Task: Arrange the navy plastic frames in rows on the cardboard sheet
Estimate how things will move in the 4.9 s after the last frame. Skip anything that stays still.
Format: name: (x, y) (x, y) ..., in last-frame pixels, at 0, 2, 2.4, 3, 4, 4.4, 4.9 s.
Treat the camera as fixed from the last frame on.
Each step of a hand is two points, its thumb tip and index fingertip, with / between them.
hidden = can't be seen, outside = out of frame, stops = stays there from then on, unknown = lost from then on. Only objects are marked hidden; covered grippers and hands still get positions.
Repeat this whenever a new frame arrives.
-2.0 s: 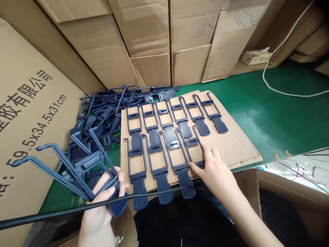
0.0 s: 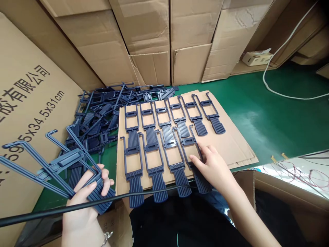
navy plastic frame: (76, 172) (86, 166) (74, 170) (75, 162) (115, 157) (153, 153) (151, 156)
navy plastic frame: (61, 183) (72, 175) (57, 184) (57, 177) (103, 163) (140, 161) (134, 162)
left hand: (100, 182)/(102, 169) (110, 169)/(114, 152) (98, 174)/(101, 155) (99, 170)/(106, 153) (125, 165)/(137, 153) (162, 161)/(166, 149) (138, 162)/(160, 148)

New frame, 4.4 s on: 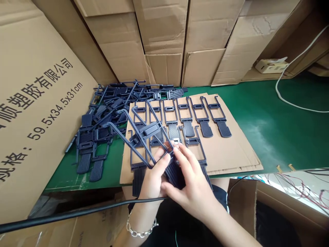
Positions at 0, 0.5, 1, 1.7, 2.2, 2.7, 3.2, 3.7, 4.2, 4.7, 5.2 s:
navy plastic frame: (160, 145) (158, 148) (171, 140) (220, 145) (222, 151) (219, 153) stops
navy plastic frame: (148, 151) (142, 151) (153, 154) (159, 153) (127, 148) (125, 151) (123, 153) (125, 154) (129, 153) (135, 154) (139, 153)
left hand: (168, 152)/(172, 144) (147, 150)/(167, 142) (169, 156)/(170, 146) (171, 158)/(173, 146) (147, 150)/(145, 139) (143, 153)/(141, 141) (142, 156)/(141, 144) (142, 156)/(142, 144) (146, 155)/(146, 144) (148, 157)/(150, 147) (152, 157)/(154, 147)
right hand: (168, 178)/(176, 147) (171, 170)/(170, 147) (184, 158)/(184, 141) (210, 155)/(226, 141) (217, 159)/(229, 148) (216, 161)/(228, 149) (214, 163)/(223, 152) (214, 162)/(224, 151) (212, 161)/(222, 150) stops

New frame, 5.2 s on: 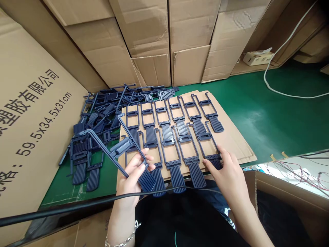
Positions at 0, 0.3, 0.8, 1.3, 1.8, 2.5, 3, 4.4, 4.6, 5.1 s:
navy plastic frame: (131, 159) (132, 159) (131, 160) (133, 159) (162, 127) (182, 132) (199, 143) (228, 146) stops
left hand: (145, 162)/(146, 151) (145, 162)/(146, 151) (144, 163)/(145, 151) (146, 161)/(148, 151) (159, 129)/(176, 124) (168, 124)/(179, 120) (194, 143)/(198, 133) (92, 155)/(93, 147) (95, 156)/(97, 148) (113, 150)/(112, 142)
right hand: (206, 158)/(217, 144) (206, 158)/(218, 144) (184, 169)/(185, 155) (184, 170)/(186, 154) (175, 158)/(176, 136) (185, 153)/(180, 137) (193, 157)/(212, 128) (224, 152)/(238, 139) (223, 151)/(237, 139) (226, 149)/(238, 139)

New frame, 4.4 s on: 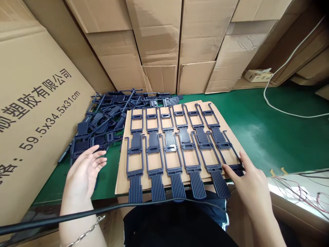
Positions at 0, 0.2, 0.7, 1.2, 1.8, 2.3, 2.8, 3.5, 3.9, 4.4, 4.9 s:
navy plastic frame: (191, 161) (191, 161) (191, 161) (191, 161) (191, 161) (191, 161) (191, 161) (191, 161) (191, 165) (196, 170) (209, 171)
navy plastic frame: (211, 160) (211, 160) (211, 160) (211, 160) (211, 160) (211, 160) (211, 160) (211, 160) (211, 162) (217, 169) (230, 170)
navy plastic frame: (230, 157) (230, 158) (230, 157) (230, 159) (230, 157) (230, 157) (230, 157) (230, 157) (231, 161) (237, 166) (251, 170)
cardboard sheet: (182, 143) (182, 143) (182, 143) (182, 143) (182, 143) (182, 143) (182, 143) (180, 142) (180, 145) (185, 150) (199, 148)
left hand: (97, 155)/(98, 147) (100, 155)/(101, 148) (117, 152)/(117, 143) (156, 170)/(155, 145) (200, 158)/(192, 132) (210, 164)/(212, 141) (126, 132)/(129, 132) (124, 157)/(118, 166) (121, 163)/(115, 174) (124, 167)/(111, 175) unknown
right hand: (226, 163)/(240, 151) (225, 162)/(239, 151) (228, 160)/(240, 151) (238, 165)/(244, 154) (266, 175)/(285, 164) unknown

